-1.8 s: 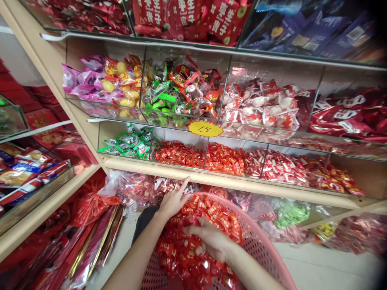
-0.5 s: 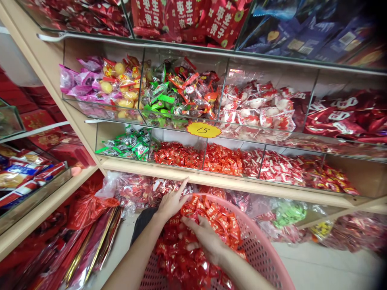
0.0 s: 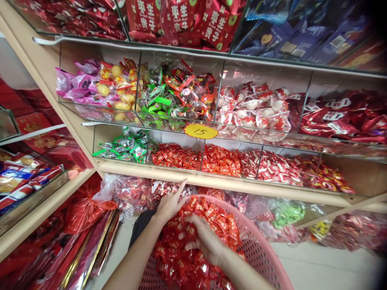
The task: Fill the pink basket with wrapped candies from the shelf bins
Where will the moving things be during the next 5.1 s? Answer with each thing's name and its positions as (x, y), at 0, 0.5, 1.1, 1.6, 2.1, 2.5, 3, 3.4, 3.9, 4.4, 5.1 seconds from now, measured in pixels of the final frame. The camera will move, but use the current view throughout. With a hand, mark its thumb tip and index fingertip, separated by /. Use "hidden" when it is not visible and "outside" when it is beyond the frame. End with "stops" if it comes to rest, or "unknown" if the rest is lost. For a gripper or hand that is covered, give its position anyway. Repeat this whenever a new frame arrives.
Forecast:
right hand: (188, 218)/(184, 220) (180, 231)/(180, 233) (179, 239)/(184, 252) (175, 224)/(172, 237) (184, 233)/(181, 226) (186, 217)/(184, 214) (185, 216)/(179, 209) (186, 215)/(179, 210) (190, 205)/(187, 204) (195, 229)/(194, 225) (193, 246)/(190, 236)

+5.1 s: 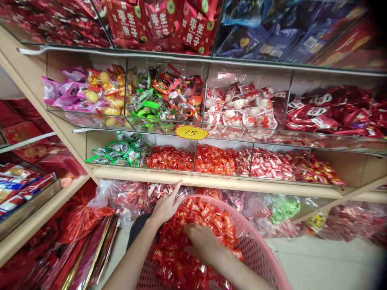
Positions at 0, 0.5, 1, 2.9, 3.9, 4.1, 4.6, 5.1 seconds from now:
pink plastic basket: (207, 253) (207, 249) (203, 235) (205, 234) (208, 247) stops
handful of red wrapped candies: hidden hidden hidden (219, 151) (196, 224) hidden hidden hidden
right hand: (189, 247)/(187, 237) (203, 176)/(199, 176) (194, 156)/(194, 143) (218, 139)/(216, 143) (193, 236)/(186, 229) (193, 239)/(183, 232) (188, 247)/(178, 238) (187, 222)/(184, 212)

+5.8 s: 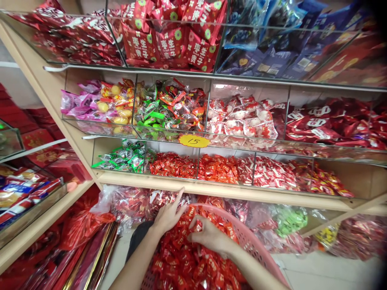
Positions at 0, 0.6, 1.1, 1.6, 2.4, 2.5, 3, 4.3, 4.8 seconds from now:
right hand: (189, 238)/(191, 228) (193, 246)/(186, 239) (191, 228)/(190, 226) (192, 225)/(188, 219) (192, 213)/(186, 211) (194, 210)/(188, 208) (198, 207)/(193, 207) (190, 246)/(193, 239) (199, 226)/(194, 219)

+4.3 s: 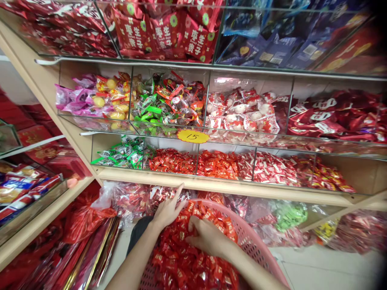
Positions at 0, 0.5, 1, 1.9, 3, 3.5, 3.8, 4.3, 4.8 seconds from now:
pink plastic basket: (209, 257) (209, 259) (210, 259) (208, 253) (204, 235) (206, 237) stops
right hand: (189, 240)/(192, 233) (197, 221)/(193, 214) (188, 232)/(190, 231) (197, 197)/(197, 198) (195, 161)/(195, 162) (198, 175)/(195, 164) (198, 176)/(197, 166) (197, 172)/(197, 164) (203, 154)/(204, 152)

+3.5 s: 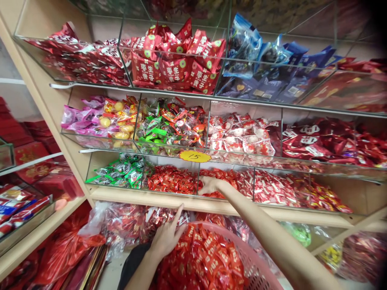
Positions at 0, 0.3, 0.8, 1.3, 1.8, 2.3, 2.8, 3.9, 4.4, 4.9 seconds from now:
pink plastic basket: (210, 271) (209, 272) (209, 273) (210, 272) (210, 272) (212, 288) outside outside stops
handful of red wrapped candies: hidden hidden hidden (209, 172) (221, 172) (226, 199) (213, 232) hidden hidden hidden
right hand: (199, 195)/(196, 183) (199, 196)/(198, 185) (198, 191)/(197, 182) (204, 172)/(205, 170) (217, 163)/(219, 164) (224, 186)/(222, 183) (206, 230)/(204, 229) (213, 236)/(208, 231) (216, 247)/(213, 245) (220, 226)/(216, 225)

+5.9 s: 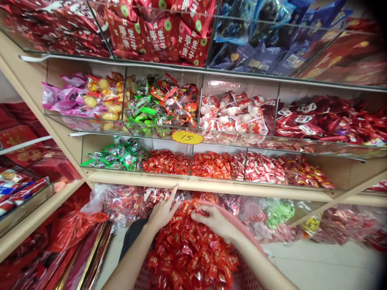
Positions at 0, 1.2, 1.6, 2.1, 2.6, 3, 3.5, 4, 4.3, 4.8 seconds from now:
right hand: (194, 215)/(193, 218) (193, 213)/(191, 209) (185, 216)/(188, 210) (186, 210)/(186, 207) (194, 207)/(194, 199) (168, 254)/(168, 245) (149, 253)/(153, 242) (168, 245)/(167, 231) (167, 246)/(167, 240) (157, 266)/(158, 261)

